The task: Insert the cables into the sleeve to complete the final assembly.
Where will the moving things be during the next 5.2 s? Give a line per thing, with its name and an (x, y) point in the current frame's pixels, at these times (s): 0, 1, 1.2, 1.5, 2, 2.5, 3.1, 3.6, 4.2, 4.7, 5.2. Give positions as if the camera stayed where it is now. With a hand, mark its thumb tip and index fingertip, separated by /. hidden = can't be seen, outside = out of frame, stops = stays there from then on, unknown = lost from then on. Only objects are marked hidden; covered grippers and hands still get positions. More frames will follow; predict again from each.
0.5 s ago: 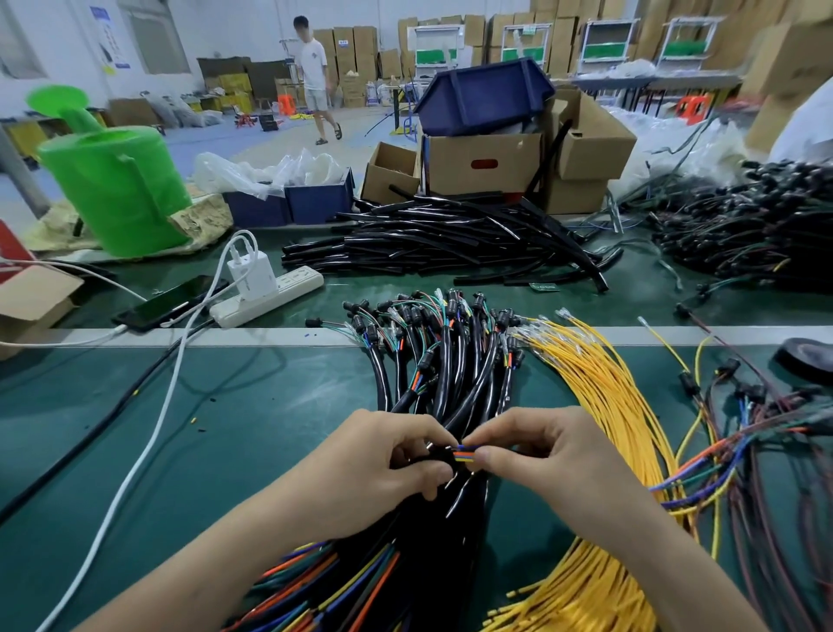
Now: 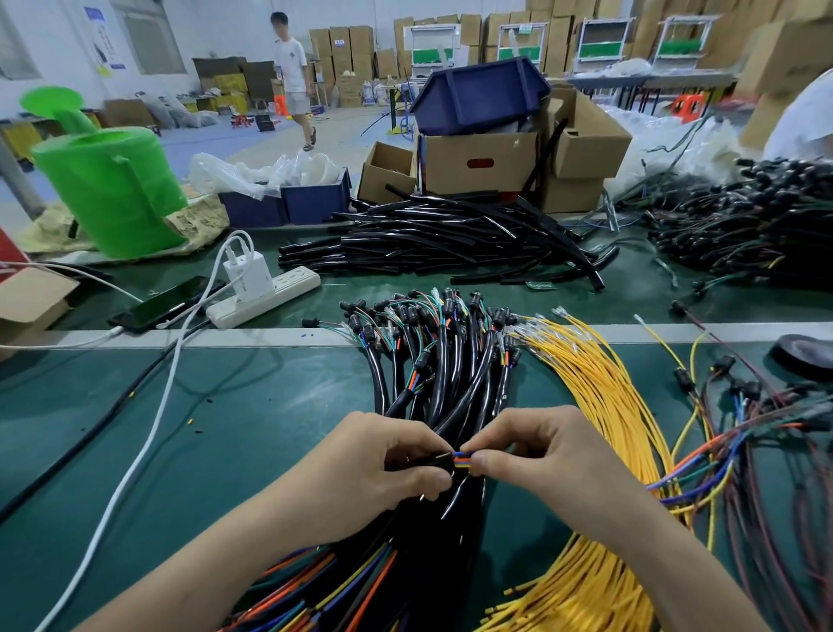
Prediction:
black cable sleeve: (436, 461) (443, 465) (446, 463) (462, 457) (415, 436) (406, 421) (411, 416) (433, 397) (419, 444) (452, 472) (443, 471)
bundle of multicolored cables with connectors: (690, 474) (681, 472) (677, 472) (667, 476) (496, 433) (511, 417) (486, 413) (657, 434) (490, 441) (507, 468) (524, 481)
left hand: (452, 475)/(460, 464) (472, 481)/(469, 493) (475, 479)/(475, 477) (491, 471)/(494, 477) (444, 436)/(434, 457) (439, 424)/(435, 432) (427, 430)/(393, 451) (455, 421)/(464, 429) (410, 415)/(383, 464) (444, 466)/(403, 520) (469, 476)/(441, 498)
right hand: (466, 458)/(459, 456) (474, 459)/(471, 461) (474, 458)/(477, 446) (507, 448)/(489, 439) (501, 387)/(513, 404) (534, 365)/(553, 408) (500, 366)/(529, 416) (400, 446)/(459, 397) (440, 455)/(480, 432) (463, 492)/(500, 436) (400, 543)/(441, 450)

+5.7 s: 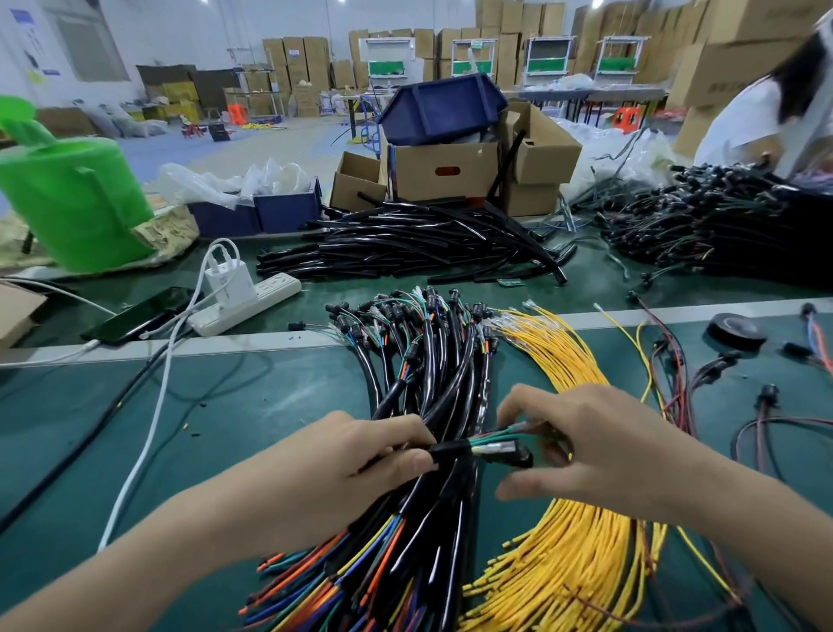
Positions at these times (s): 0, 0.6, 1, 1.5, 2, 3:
black cable sleeve: (436, 451) (426, 450) (423, 458) (462, 399) (443, 424) (427, 445)
bundle of multicolored cables with connectors: (484, 446) (476, 448) (476, 459) (509, 365) (464, 408) (427, 445)
left hand: (435, 459)/(431, 461) (438, 448)/(430, 459) (464, 464)/(451, 473) (480, 412)/(488, 383) unknown
right hand: (503, 504)/(504, 440) (517, 443)/(524, 443) (543, 389)/(525, 373) (500, 323)/(465, 354) unknown

